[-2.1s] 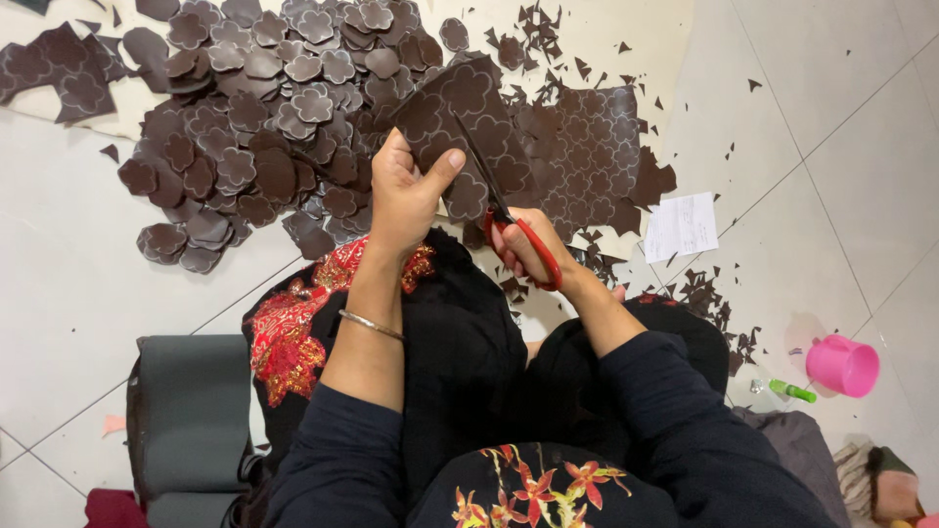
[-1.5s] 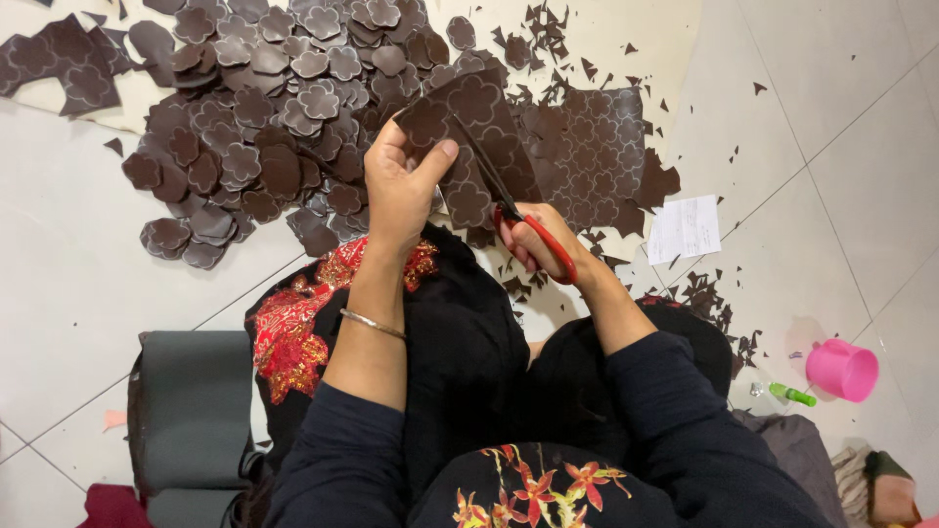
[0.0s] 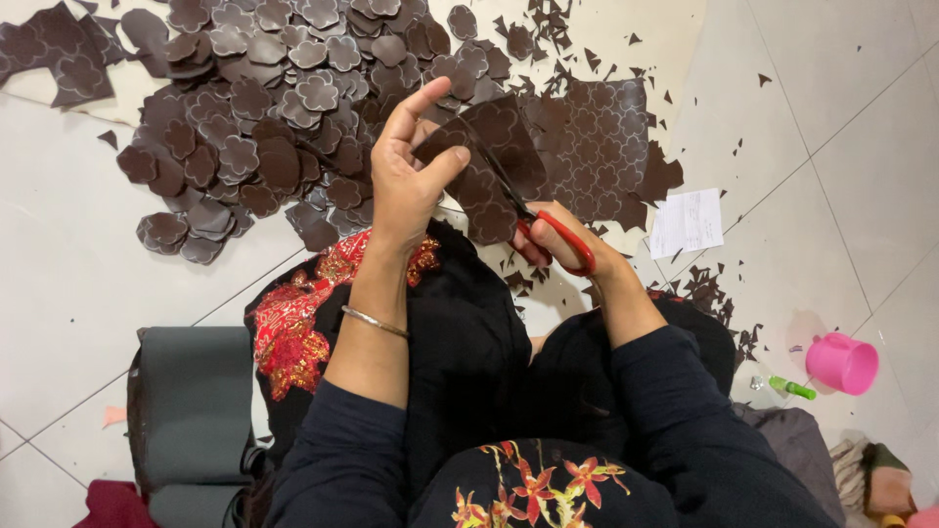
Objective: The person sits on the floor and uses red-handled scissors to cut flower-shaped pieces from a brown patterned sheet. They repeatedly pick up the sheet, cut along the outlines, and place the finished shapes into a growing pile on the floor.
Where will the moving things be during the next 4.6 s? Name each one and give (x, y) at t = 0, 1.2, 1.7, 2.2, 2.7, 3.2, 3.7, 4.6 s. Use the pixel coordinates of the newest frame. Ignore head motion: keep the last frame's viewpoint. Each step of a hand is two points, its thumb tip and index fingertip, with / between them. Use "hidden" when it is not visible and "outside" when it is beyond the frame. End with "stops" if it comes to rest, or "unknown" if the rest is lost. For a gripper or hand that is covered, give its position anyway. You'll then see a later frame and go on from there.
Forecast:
red-handled scissors: (524, 213) (525, 209) (520, 211) (520, 208) (545, 176) (612, 138) (607, 140) (635, 140)
brown flower-patterned piece: (469, 176) (477, 188) (481, 206) (480, 205) (480, 167) (524, 161) (506, 159) (501, 163)
left hand: (463, 150)/(444, 83) (465, 150)/(441, 80) (472, 165)/(453, 91) (473, 165)/(458, 89) (463, 137)/(456, 105) (486, 179)/(498, 140) (477, 151)/(474, 128) (525, 204)/(510, 158)
right hand: (544, 224)/(525, 247) (537, 223)/(516, 242) (540, 225)/(520, 244) (544, 218)/(538, 246) (510, 206)/(506, 196) (567, 158)/(565, 162) (560, 162)/(561, 170) (592, 150)/(589, 150)

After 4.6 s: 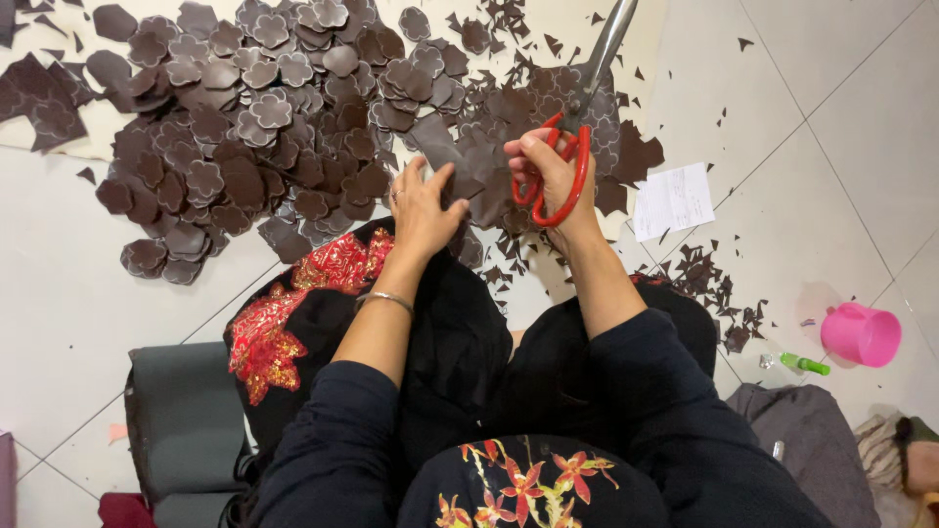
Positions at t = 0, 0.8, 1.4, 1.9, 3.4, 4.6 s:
red-handled scissors: (571, 122) (549, 137) (530, 147) (536, 150) (547, 158) (528, 156)
brown flower-patterned piece: (448, 158) (488, 132) (463, 160) (453, 188) (465, 169) (446, 175)
left hand: (476, 198)/(457, 153) (494, 208)/(489, 154) (447, 181)/(417, 137) (435, 195)/(439, 171) (425, 156)/(423, 156) (432, 190)/(430, 161)
right hand: (529, 137)/(528, 137) (494, 151)/(509, 144) (479, 160)/(497, 145) (491, 166)/(504, 145) (506, 150)/(523, 138) (487, 166)/(500, 150)

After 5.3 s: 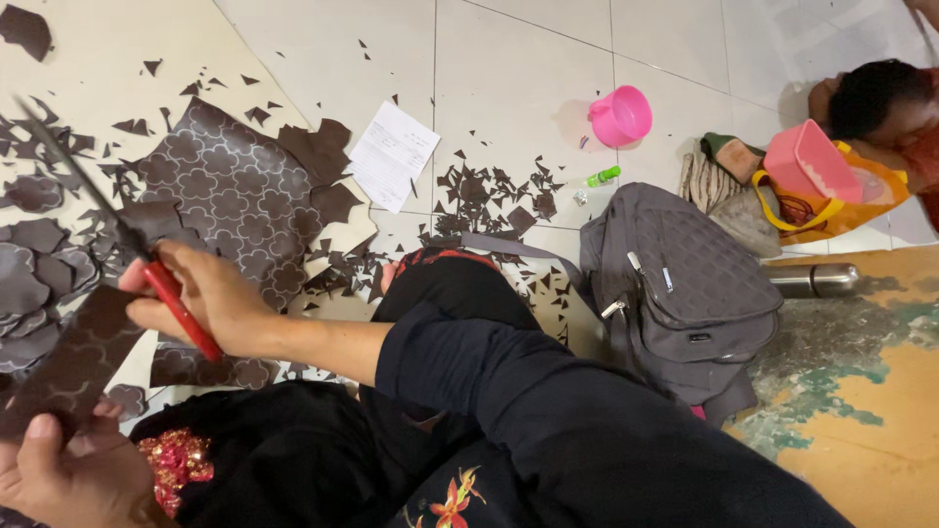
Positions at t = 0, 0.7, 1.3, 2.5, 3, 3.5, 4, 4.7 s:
red-handled scissors: (147, 261) (170, 256) (155, 328) (93, 390) (89, 390) (73, 399) (72, 403) (90, 390)
brown flower-patterned piece: (70, 364) (42, 350) outside outside outside outside outside outside
left hand: (61, 421)/(48, 399) (37, 399)/outside outside outside outside outside stops
right hand: (106, 315)/(123, 284) (105, 290)/(108, 278) (144, 353)/(159, 356) (107, 415)/(134, 409) (100, 415)/(141, 405) (86, 420)/(153, 402) (80, 421)/(159, 400) (91, 410)/(177, 385)

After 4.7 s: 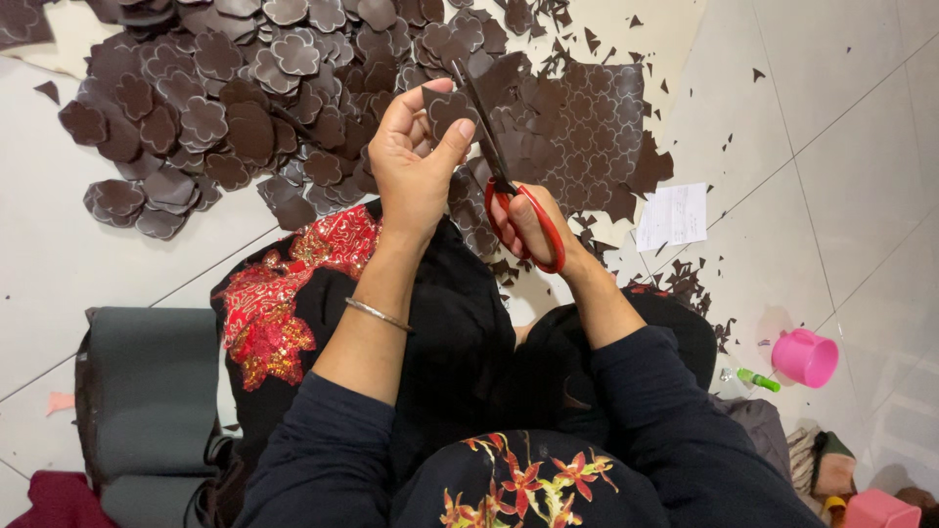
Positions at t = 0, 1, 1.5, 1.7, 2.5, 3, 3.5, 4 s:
brown flower-patterned piece: (450, 113) (465, 123) (467, 123) (467, 124) (457, 125) (461, 125) stops
left hand: (467, 122)/(447, 86) (474, 128)/(463, 103) (477, 130)/(465, 102) (475, 130)/(465, 101) (470, 132)/(450, 77) (474, 133)/(452, 78) (474, 130)/(457, 92) (475, 135)/(463, 102)
right hand: (524, 200)/(508, 226) (521, 204)/(476, 197) (526, 202)/(482, 207) (527, 201)/(491, 215) (514, 204)/(485, 191) (526, 202)/(483, 205) (531, 202)/(487, 213) (538, 203)/(486, 213)

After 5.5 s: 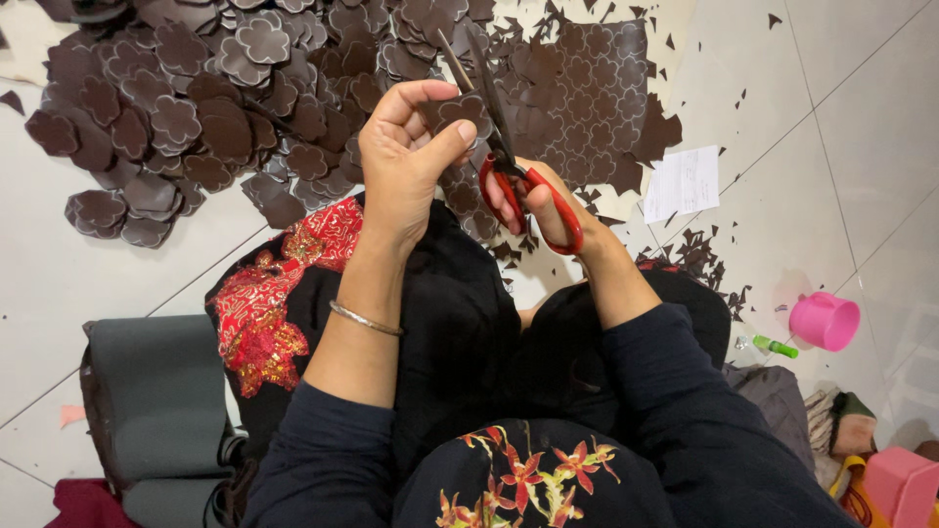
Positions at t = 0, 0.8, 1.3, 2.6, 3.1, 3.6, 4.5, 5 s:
red-handled scissors: (503, 158) (503, 156) (505, 154) (521, 142) (510, 154) (513, 154) (545, 114) (521, 133)
brown flower-patterned piece: (461, 117) (461, 121) (462, 124) (456, 122) (447, 111) (445, 114) (484, 141) (438, 97)
left hand: (467, 127)/(450, 91) (466, 127)/(451, 98) (469, 128)/(453, 100) (466, 128)/(452, 97) (455, 121)/(443, 81) (453, 124)/(436, 84) (486, 154)/(477, 128) (445, 104)/(427, 86)
right hand: (552, 196)/(500, 205) (555, 191)/(492, 202) (555, 187)/(483, 196) (569, 171)/(512, 193) (535, 193)/(491, 187) (512, 172)/(517, 193) (511, 147)/(514, 142) (509, 151)/(492, 143)

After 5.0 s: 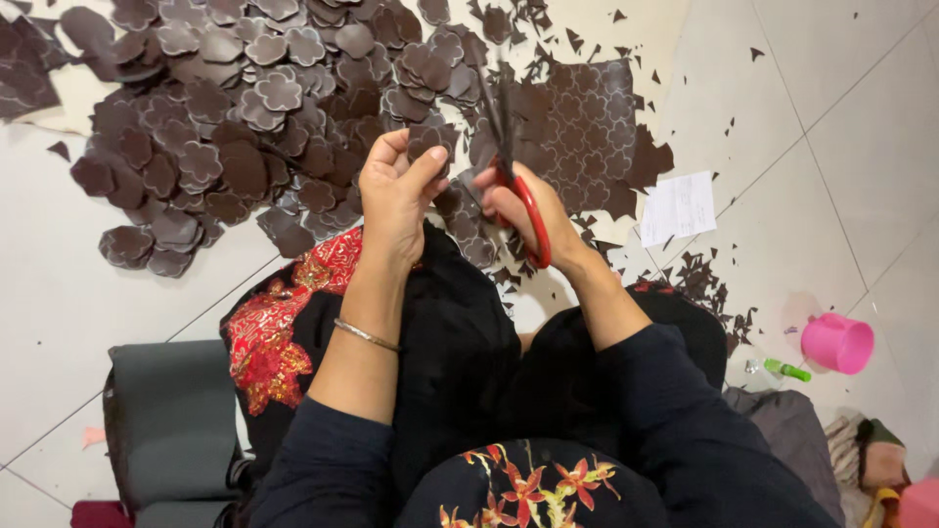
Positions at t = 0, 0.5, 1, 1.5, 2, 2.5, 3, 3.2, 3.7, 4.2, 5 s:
red-handled scissors: (508, 173) (481, 192) (482, 196) (482, 197) (482, 197) (482, 194) (481, 193) (480, 194) (490, 192) (488, 186) (489, 199)
left hand: (438, 150)/(421, 135) (442, 152)/(426, 131) (449, 157)/(432, 133) (451, 159)/(431, 131) (454, 159)/(434, 130) (457, 158)/(435, 130) (452, 152)/(433, 125) (454, 149)/(436, 127) (464, 145)/(448, 120) (462, 137)/(446, 111) (457, 154)/(440, 127)
right hand: (497, 190)/(482, 183) (478, 219)/(461, 205) (479, 226)/(461, 207) (486, 226)/(456, 202) (503, 227)/(472, 226) (510, 225)/(468, 225) (494, 222)/(467, 218) (486, 216)/(461, 212) (484, 211)/(470, 202) (475, 206)/(473, 195) (497, 219)/(473, 214)

